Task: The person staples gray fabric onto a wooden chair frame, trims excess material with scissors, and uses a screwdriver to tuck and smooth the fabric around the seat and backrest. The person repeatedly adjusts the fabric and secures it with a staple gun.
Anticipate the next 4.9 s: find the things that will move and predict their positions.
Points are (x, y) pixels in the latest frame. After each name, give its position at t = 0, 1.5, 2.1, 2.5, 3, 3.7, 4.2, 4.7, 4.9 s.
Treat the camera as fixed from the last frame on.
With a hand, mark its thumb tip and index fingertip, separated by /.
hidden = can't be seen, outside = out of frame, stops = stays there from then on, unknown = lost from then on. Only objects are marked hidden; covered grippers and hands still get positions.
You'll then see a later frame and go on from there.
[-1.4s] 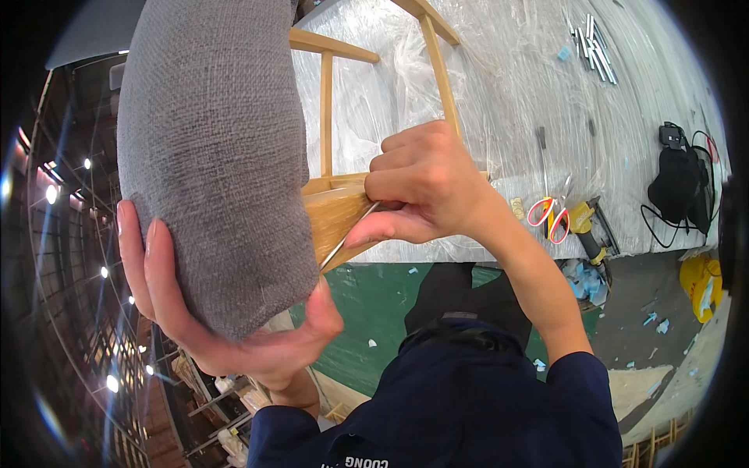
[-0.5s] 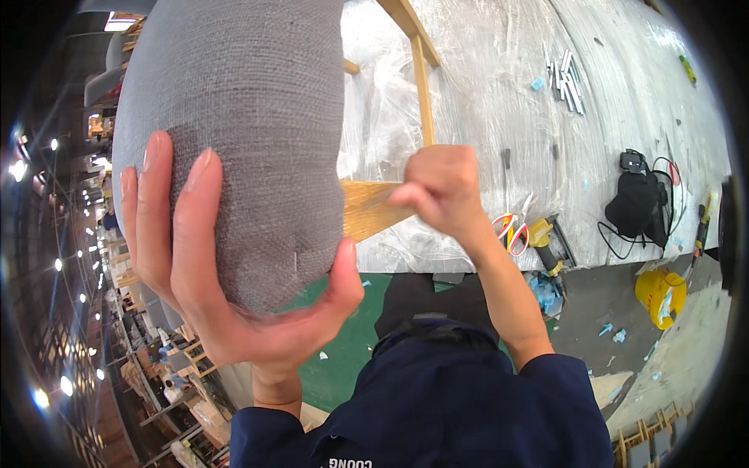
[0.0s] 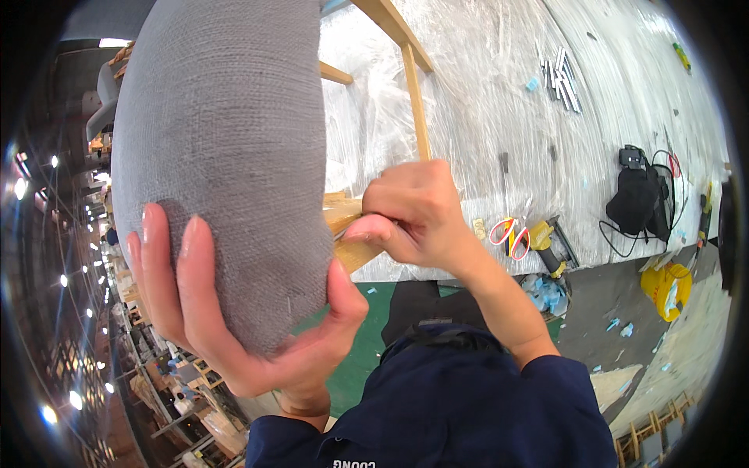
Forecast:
gray upholstered wooden chair: (234, 164) (206, 124) (115, 167) (139, 223) (161, 226) (201, 186) (234, 155) (196, 170) (227, 172)
thin metal screwdriver tool: (355, 222) hidden hidden hidden (238, 297) (369, 232) (416, 218) stops
red and white handled scissors: (513, 233) (513, 233) (513, 233) (513, 233) (513, 233) (513, 233) (520, 228) (528, 217) (525, 216)
left hand: (324, 254)/(184, 208) (171, 229)/(193, 196) (169, 281)/(163, 226) (191, 282)/(157, 263) (206, 282)/(188, 286) (216, 307)/(223, 291) (231, 279)/(231, 273) (236, 276)/(229, 270) (238, 278)/(235, 275)
right hand: (332, 235)/(386, 222) (457, 235)/(443, 180) (497, 128)/(486, 134) (414, 186)/(434, 169) (216, 287)/(198, 288) (380, 234)/(378, 227) (498, 230)/(510, 223) (522, 229)/(546, 215) (518, 229)/(539, 211)

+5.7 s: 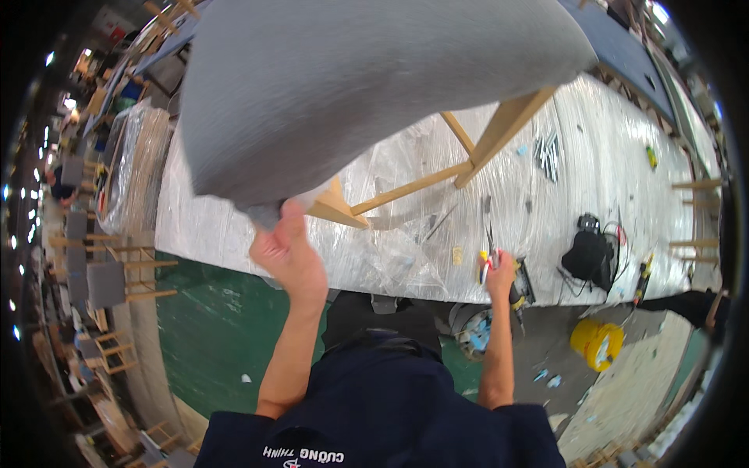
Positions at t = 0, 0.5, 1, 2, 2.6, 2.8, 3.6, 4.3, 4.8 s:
gray upholstered wooden chair: (363, 88) (334, 86) (329, 90) (393, 72) (376, 66) (374, 69) (377, 77) (356, 74) (348, 32)
red and white handled scissors: (491, 252) (360, 230) (333, 218) (429, 335) (386, 335) (383, 327) (378, 270) (391, 320) (413, 329)
left hand: (293, 208)/(292, 196) (290, 195)/(284, 203) (285, 196)/(281, 204) (419, 210)/(417, 191) (389, 194)/(422, 150) (395, 206)/(415, 164) (396, 210)/(404, 191) (414, 205)/(411, 198) (398, 227)/(402, 212)
right hand: (483, 258)/(497, 253) (348, 240)/(361, 209) (316, 213)/(335, 192) (420, 322)/(423, 325) (380, 317)/(381, 319) (376, 307)/(382, 309) (369, 245)/(390, 252) (390, 301)/(384, 312) (412, 315)/(402, 328)

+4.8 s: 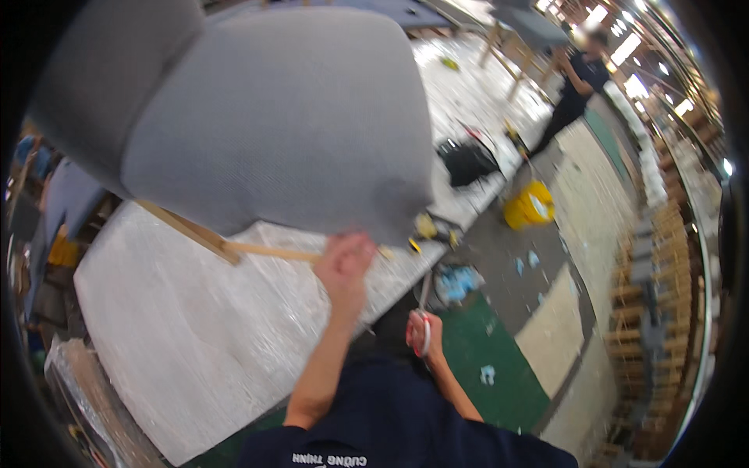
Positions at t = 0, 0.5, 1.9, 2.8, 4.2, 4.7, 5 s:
gray upholstered wooden chair: (275, 129) (282, 126) (399, 117) (365, 95) (386, 125) (361, 106) (349, 103)
red and white handled scissors: (423, 318) (424, 266) (395, 237) stops
left hand: (371, 247)/(365, 238) (400, 234)/(390, 228) (429, 217)/(435, 186) (432, 189)/(436, 149) (422, 219)/(415, 154) (446, 201)/(440, 194) (454, 193)/(443, 185)
right hand: (411, 313)/(413, 328) (396, 257)/(403, 264) (405, 229)/(391, 208) (408, 209)/(400, 213) (394, 220)/(394, 224) (423, 213)/(406, 196) (418, 211)/(404, 190)

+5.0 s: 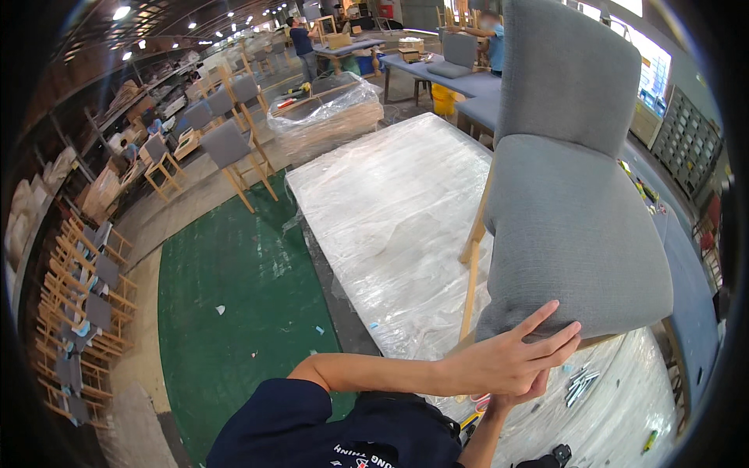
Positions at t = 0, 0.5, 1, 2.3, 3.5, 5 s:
gray upholstered wooden chair: (573, 234) (569, 253) (569, 290) (553, 244) (566, 250) (548, 276)
yellow pneumatic staple gun: (482, 445) (482, 445) (482, 445) (482, 445) (495, 450) (503, 407)
left hand: (535, 370)/(541, 358) (521, 347)/(548, 328) (528, 338)/(572, 288) (536, 326)/(603, 307) (525, 311)/(590, 293) (508, 332)/(508, 264)
right hand: (515, 356)/(532, 346) (512, 347)/(517, 332) (504, 331)/(505, 323) (508, 297)/(500, 285) (491, 450)/(496, 437) (491, 387)/(501, 382)

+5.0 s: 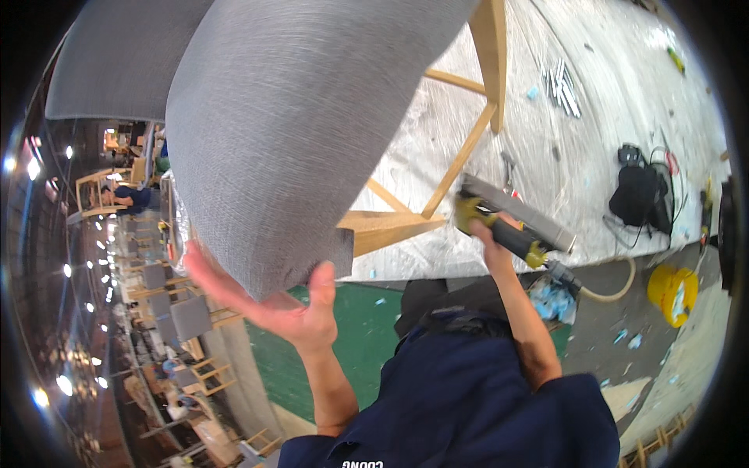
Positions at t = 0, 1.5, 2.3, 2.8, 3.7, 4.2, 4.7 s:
gray upholstered wooden chair: (298, 140) (297, 90) (311, 50) (321, 85) (263, 168) (286, 201) (224, 222)
yellow pneumatic staple gun: (509, 225) (546, 231) stops
left hand: (320, 262)/(217, 245) (372, 215)/(378, 174) (205, 101)/(225, 83) (232, 188)/(233, 162) (402, 224)/(473, 243) (419, 234)/(482, 271) (391, 233)/(457, 269)
right hand: (476, 221)/(481, 205) (407, 251)/(415, 231) (382, 197)/(374, 203) (408, 226)/(394, 231) (375, 245)/(408, 245) (404, 247)/(427, 236) (385, 255)/(411, 228)

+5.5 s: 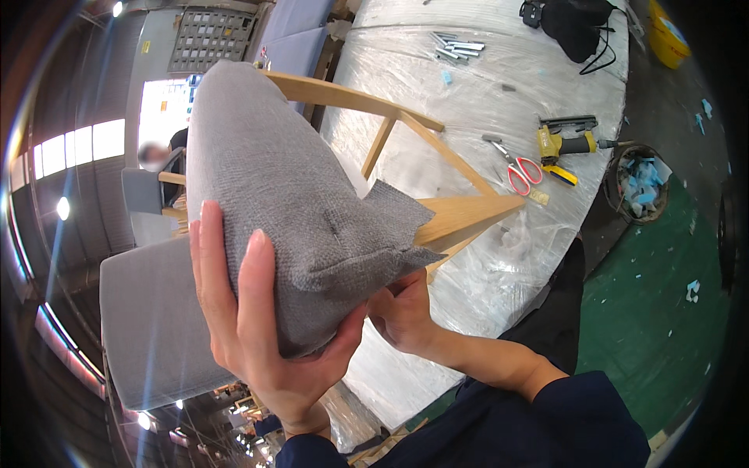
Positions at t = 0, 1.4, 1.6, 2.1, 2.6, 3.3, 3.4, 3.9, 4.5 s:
gray upholstered wooden chair: (287, 216) (291, 194) (222, 228) (198, 231) (193, 233) (205, 239) (201, 241) (194, 245) (191, 246)
yellow pneumatic staple gun: (568, 137) (568, 137) (568, 137) (568, 137) (566, 133) (223, 435) (200, 443) (258, 334) (271, 320)
left hand: (354, 297)/(249, 223) (318, 266)/(215, 231) (276, 209)/(202, 176) (205, 152)/(163, 132) (232, 158)/(162, 130) (232, 161)/(164, 134) (227, 166)/(167, 138) (250, 176)/(169, 140) (244, 178)/(172, 143)
right hand: (362, 290)/(353, 265) (325, 236)/(322, 217) (379, 240)/(374, 246) (593, 150)/(590, 156) (591, 122)/(588, 126) (503, 277)/(527, 238) (411, 283)/(433, 270) (341, 254)/(343, 258) (333, 247)/(334, 249)

